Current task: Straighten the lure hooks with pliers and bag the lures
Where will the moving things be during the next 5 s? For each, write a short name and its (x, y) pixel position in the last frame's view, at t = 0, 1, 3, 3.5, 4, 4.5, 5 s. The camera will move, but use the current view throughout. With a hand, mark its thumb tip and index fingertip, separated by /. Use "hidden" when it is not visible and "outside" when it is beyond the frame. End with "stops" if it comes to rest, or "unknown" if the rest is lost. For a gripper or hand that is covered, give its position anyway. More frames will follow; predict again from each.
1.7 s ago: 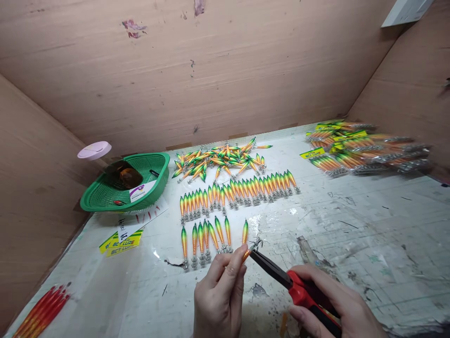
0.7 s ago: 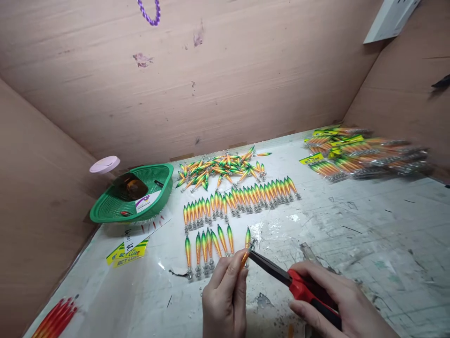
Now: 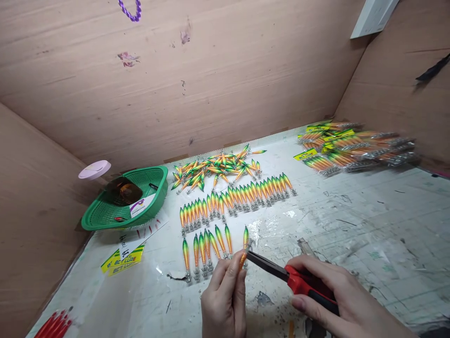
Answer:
red and black pliers: (294, 280) (285, 280) hidden hidden (278, 277) (286, 265) (308, 236)
green and orange squid lure: (241, 263) (235, 264) (237, 265) (234, 266) (232, 264) (222, 256) (229, 245)
left hand: (240, 274)/(246, 252) (236, 272)/(237, 249) (239, 271)/(241, 253) (234, 275)/(236, 252) (230, 270)/(232, 255) (217, 259)/(227, 249) (231, 233)/(242, 243)

